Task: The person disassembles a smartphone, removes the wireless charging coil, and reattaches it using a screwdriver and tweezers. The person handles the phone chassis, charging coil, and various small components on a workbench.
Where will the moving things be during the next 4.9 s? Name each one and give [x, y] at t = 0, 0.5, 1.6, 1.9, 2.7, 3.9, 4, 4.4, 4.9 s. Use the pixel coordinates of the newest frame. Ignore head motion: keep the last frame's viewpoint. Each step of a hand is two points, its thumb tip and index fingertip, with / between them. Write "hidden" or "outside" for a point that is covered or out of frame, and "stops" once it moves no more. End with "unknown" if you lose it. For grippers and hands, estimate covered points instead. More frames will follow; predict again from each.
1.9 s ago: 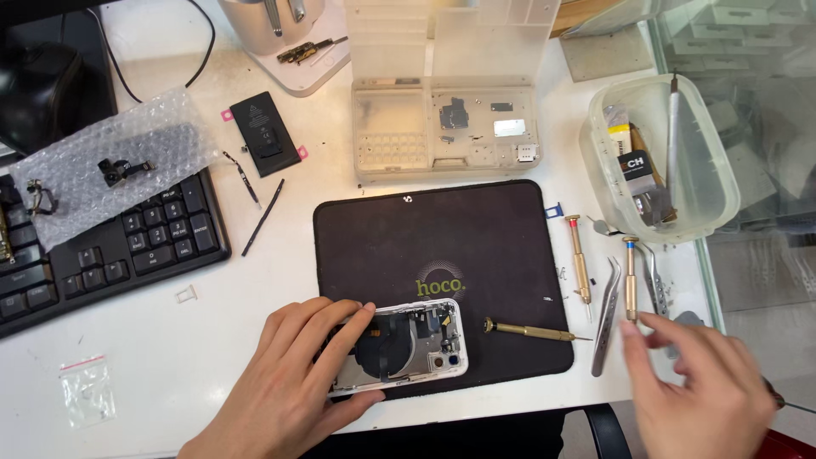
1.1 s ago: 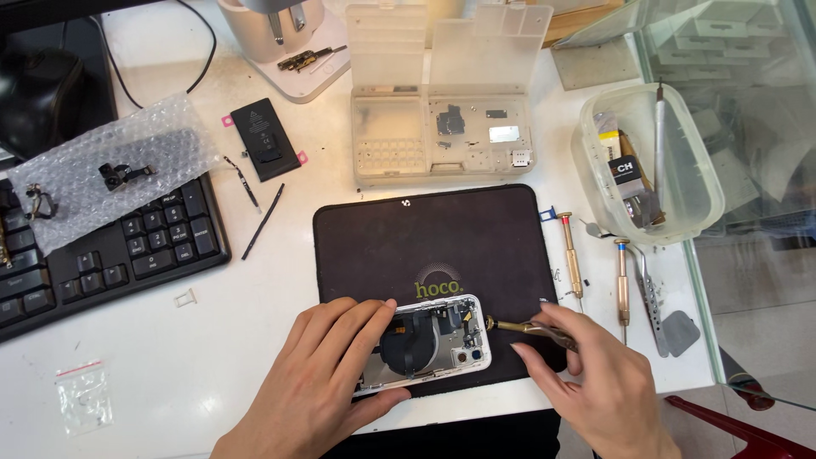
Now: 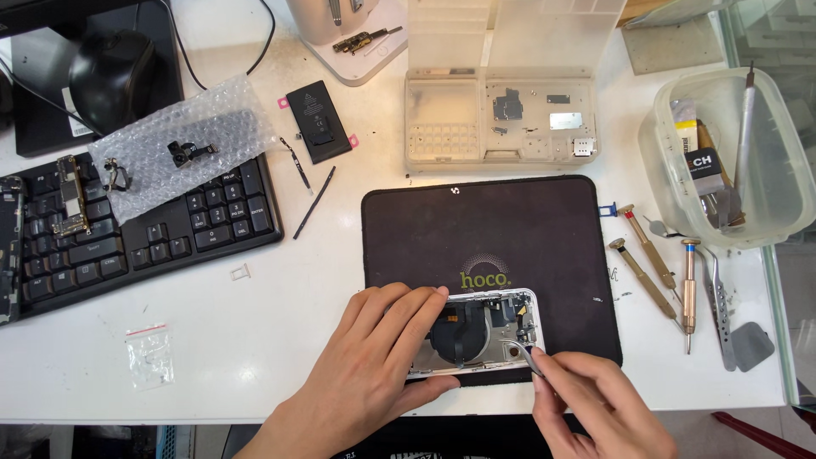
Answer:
curved metal tweezers: [537, 371] [521, 367] stops
left hand: [454, 387]/[437, 293] [452, 391]/[436, 295] [453, 393]/[435, 297] [453, 393]/[436, 299] [451, 391]/[435, 302] [452, 391]/[435, 316] [453, 391]/[434, 316] [451, 390]/[436, 318] [450, 393]/[440, 333]
right hand: [544, 382]/[542, 353] [530, 384]/[526, 355] [524, 380]/[525, 350] [523, 382]/[522, 352] [525, 372]/[519, 337] [535, 372]/[521, 349] stops

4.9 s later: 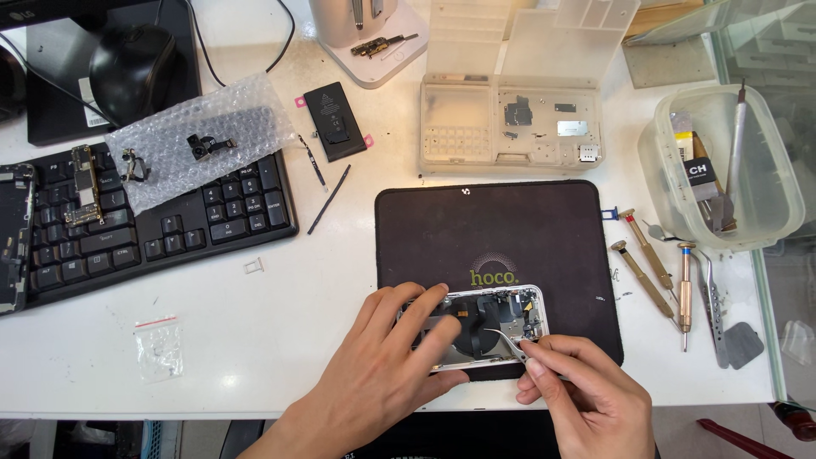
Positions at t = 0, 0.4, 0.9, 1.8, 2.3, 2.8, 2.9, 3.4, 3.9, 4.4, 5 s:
white smartphone chassis: [473, 329] [474, 328] [474, 329] [478, 326] [490, 319] [484, 322] [486, 321] [493, 318] [492, 319] [485, 321] [482, 323]
curved metal tweezers: [525, 358] [525, 359] [541, 371] [573, 296] [564, 284] [565, 293] [565, 294] [569, 279] [577, 281] [572, 293] [560, 299]
left hand: [464, 385]/[456, 326] [463, 390]/[458, 340] [461, 389]/[457, 343] [460, 387]/[458, 337] [493, 324]/[512, 287] [494, 317]/[509, 289] [500, 316]/[513, 288] [506, 312]/[514, 281] [491, 316]/[512, 285] [503, 328]/[511, 286] [498, 315]/[514, 286]
right hand: [538, 365]/[527, 341] [539, 366]/[525, 340] [555, 377]/[548, 354] [553, 299]/[548, 274] [546, 292]/[539, 264] [546, 296]/[539, 272] [546, 296]/[539, 272] [555, 287]/[550, 255] [568, 290]/[565, 256] [578, 309]/[570, 283] [575, 322]/[564, 293]

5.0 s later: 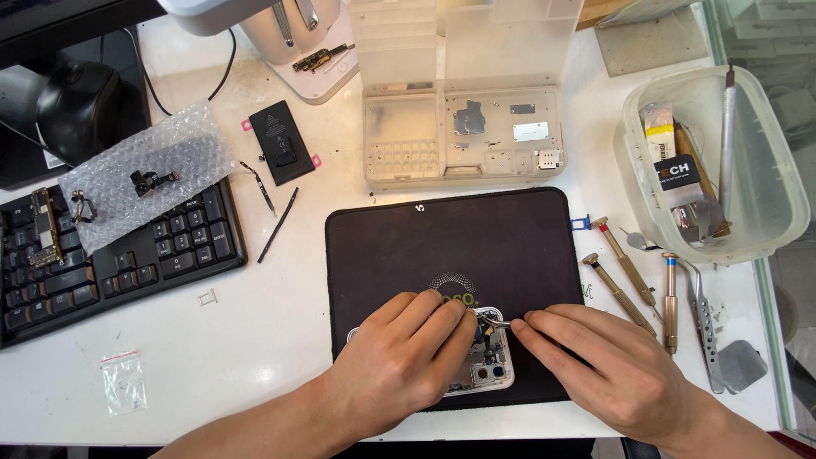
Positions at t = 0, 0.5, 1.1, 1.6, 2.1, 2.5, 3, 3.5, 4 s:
curved metal tweezers: [523, 328] [523, 327] [522, 327] [524, 327] [525, 327] [525, 329] [526, 329] [528, 329] [539, 326]
left hand: [452, 347]/[468, 315] [457, 355]/[469, 320] [454, 350]/[469, 321] [454, 350]/[470, 326] [460, 363]/[475, 333] [461, 356]/[469, 331] [458, 356]/[469, 329] [460, 365]/[467, 343] [462, 371]/[470, 342]

